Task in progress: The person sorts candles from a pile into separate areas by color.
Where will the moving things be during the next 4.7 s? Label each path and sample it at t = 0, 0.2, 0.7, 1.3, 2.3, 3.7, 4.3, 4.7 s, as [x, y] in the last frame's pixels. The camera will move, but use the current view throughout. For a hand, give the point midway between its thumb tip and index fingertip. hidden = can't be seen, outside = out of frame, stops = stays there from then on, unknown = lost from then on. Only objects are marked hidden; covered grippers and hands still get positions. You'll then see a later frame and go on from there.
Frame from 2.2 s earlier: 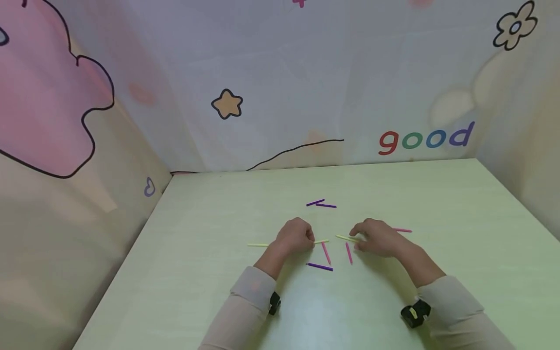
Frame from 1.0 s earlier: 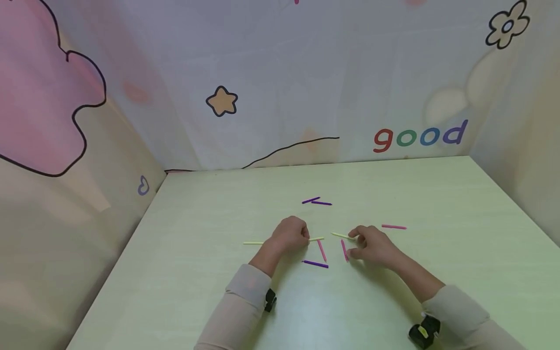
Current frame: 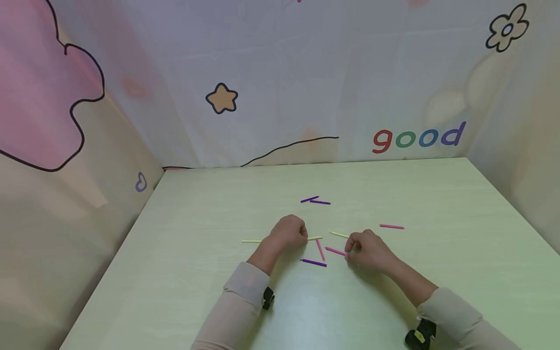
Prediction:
yellow candle: [312, 238] [312, 238] [308, 237] [293, 237] [252, 231] [244, 238] stops
left hand: [306, 235] [306, 234] [300, 234] [286, 233] [251, 228] [244, 233] [247, 233] [254, 236]

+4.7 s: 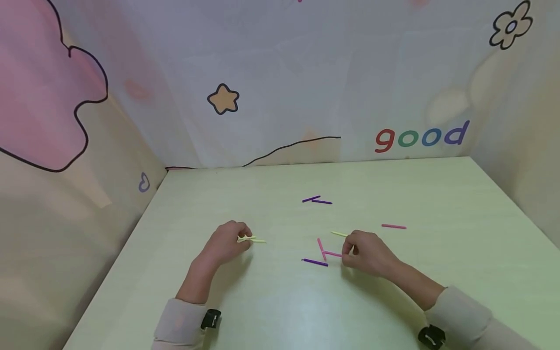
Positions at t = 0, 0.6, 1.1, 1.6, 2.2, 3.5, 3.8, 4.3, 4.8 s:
pink candle: [335, 254] [350, 255] [364, 250] [379, 245] [393, 239] [401, 230] stops
left hand: [256, 236] [275, 241] [287, 245] [300, 247] [311, 251] [310, 255] [310, 255] [310, 251] [303, 252]
right hand: [346, 252] [360, 253] [371, 247] [385, 243] [399, 237] [404, 230] [404, 230] [406, 229] [403, 232]

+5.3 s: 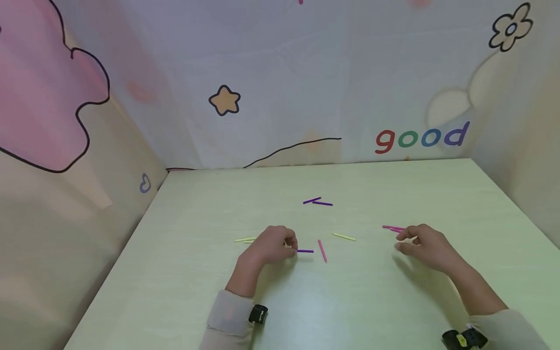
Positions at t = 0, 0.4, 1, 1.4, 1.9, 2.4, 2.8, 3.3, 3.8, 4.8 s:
purple candle: [302, 251] [296, 243] [297, 230] [300, 224] [302, 220] [304, 216] [305, 212] [305, 209] stops
left hand: [296, 246] [292, 239] [293, 227] [295, 221] [298, 218] [300, 213] [302, 211] [302, 208] stops
right hand: [391, 240] [380, 241] [355, 244] [342, 246] [326, 248] [324, 250] [323, 250] [326, 251] [331, 252] [332, 251]

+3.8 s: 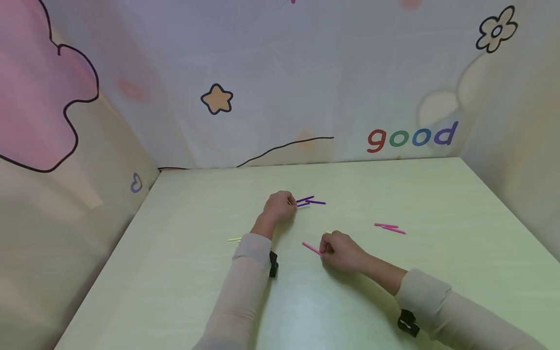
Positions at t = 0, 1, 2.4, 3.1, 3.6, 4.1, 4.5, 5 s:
pink candle: [312, 249] [312, 251] [311, 252] [310, 254] [315, 256] [323, 254] [324, 258] [340, 253]
left hand: [297, 205] [294, 205] [296, 221] [296, 233] [296, 237] [299, 238] [300, 240] [309, 236]
right hand: [323, 250] [324, 249] [316, 251] [317, 251] [322, 251] [331, 250] [333, 253] [346, 249]

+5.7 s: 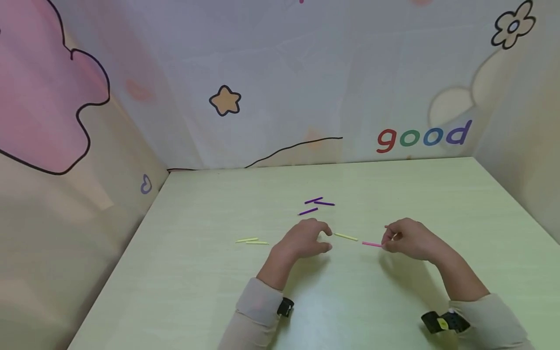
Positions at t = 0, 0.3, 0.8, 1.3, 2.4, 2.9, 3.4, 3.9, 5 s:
pink candle: [374, 245] [383, 241] [396, 239] [404, 236] [410, 236] stops
yellow candle: [346, 236] [346, 236] [346, 236] [346, 236] [347, 236] [347, 240] [349, 240] [346, 236] [327, 238]
left hand: [330, 237] [332, 235] [336, 232] [339, 230] [338, 233] [335, 237] [336, 237] [332, 233] [317, 235]
right hand: [380, 242] [388, 240] [399, 237] [406, 234] [413, 232] [411, 232] [411, 233] [417, 227] [404, 235]

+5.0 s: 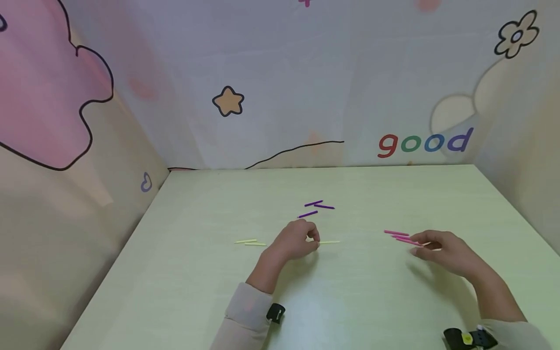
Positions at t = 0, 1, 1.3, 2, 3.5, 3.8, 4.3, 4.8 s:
yellow candle: [328, 242] [301, 245] [293, 242] [274, 240] [253, 234] [253, 236] stops
left hand: [317, 238] [292, 241] [285, 239] [268, 237] [250, 230] [249, 232] [251, 231] [257, 238]
right hand: [404, 241] [369, 240] [360, 240] [341, 242] [303, 246] [296, 246] [291, 244] [305, 244]

